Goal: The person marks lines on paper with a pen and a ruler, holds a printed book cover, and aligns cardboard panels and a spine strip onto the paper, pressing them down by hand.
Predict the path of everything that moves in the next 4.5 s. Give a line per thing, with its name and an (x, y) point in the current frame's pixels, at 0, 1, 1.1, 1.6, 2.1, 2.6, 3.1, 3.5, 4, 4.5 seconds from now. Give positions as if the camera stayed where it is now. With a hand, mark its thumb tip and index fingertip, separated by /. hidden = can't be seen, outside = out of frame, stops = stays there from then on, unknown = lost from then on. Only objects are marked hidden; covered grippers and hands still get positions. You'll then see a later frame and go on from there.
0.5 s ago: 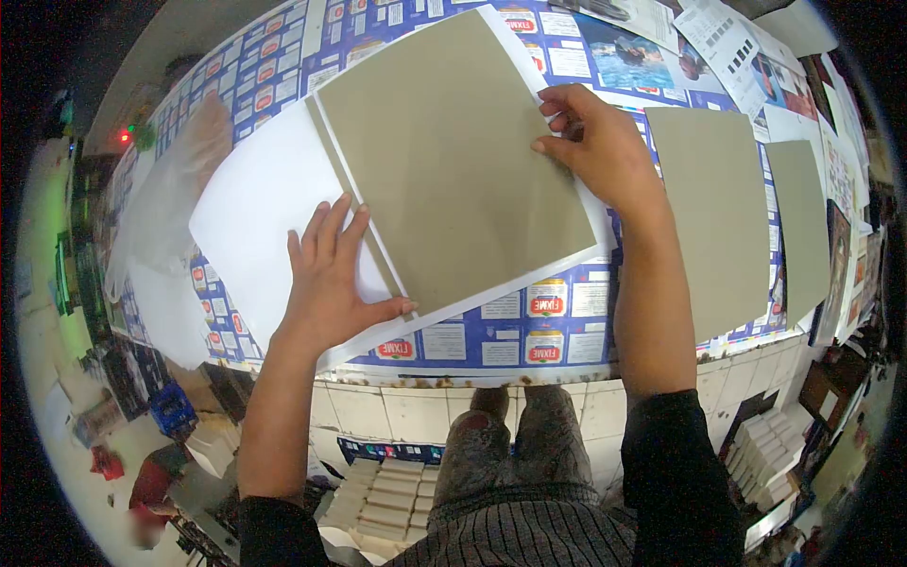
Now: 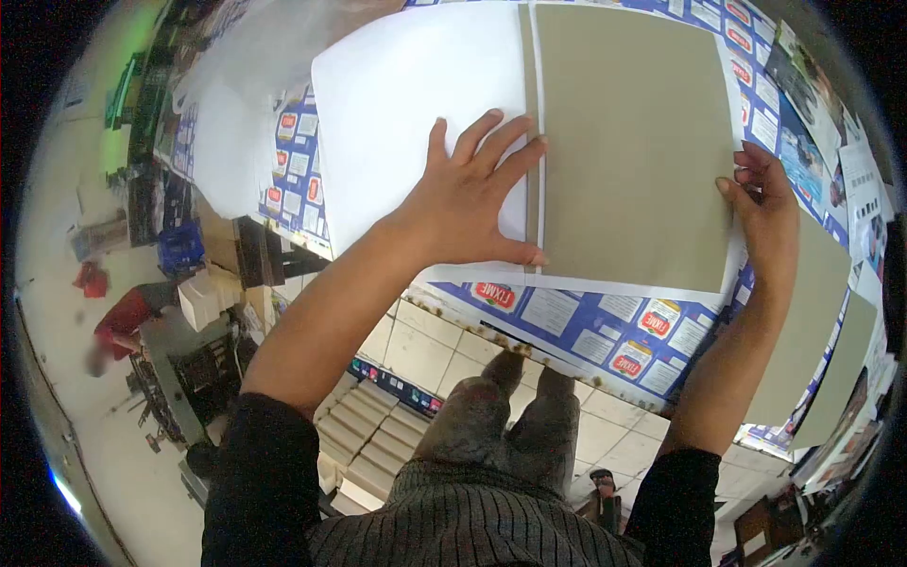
right hand: (724, 179)/(740, 142) (687, 129)/(699, 88) (624, 96)/(622, 57) (555, 67)/(551, 30) (527, 77)/(526, 38) stops

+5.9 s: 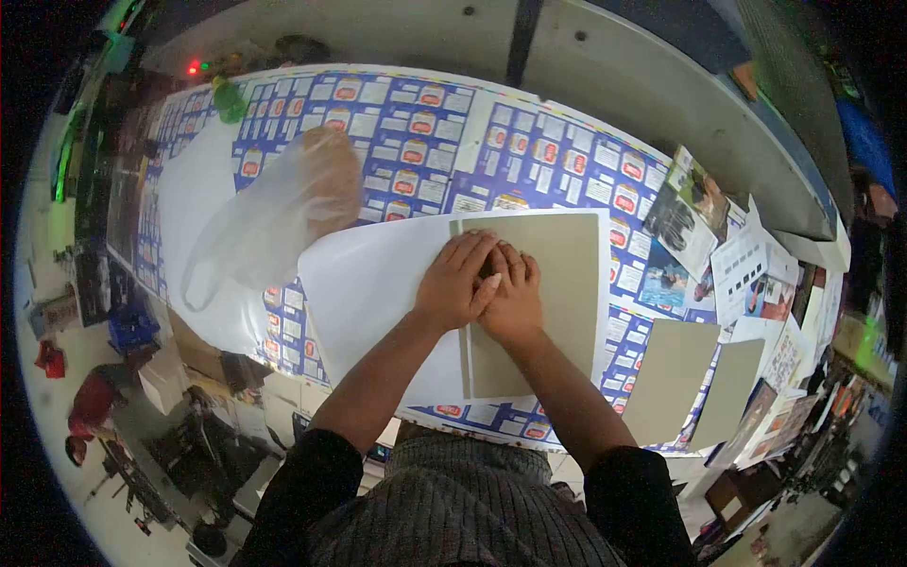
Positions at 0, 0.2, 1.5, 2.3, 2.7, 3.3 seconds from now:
left hand: (495, 273)/(492, 234) (502, 276)/(492, 232) (508, 270)/(502, 236) (509, 272)/(503, 238) (508, 273)/(501, 237) (484, 330)/(486, 278)
right hand: (477, 282)/(484, 247) (479, 288)/(483, 250) (544, 362)/(574, 336) (539, 386)/(574, 352) (485, 387)/(524, 344) (477, 383)/(521, 338)

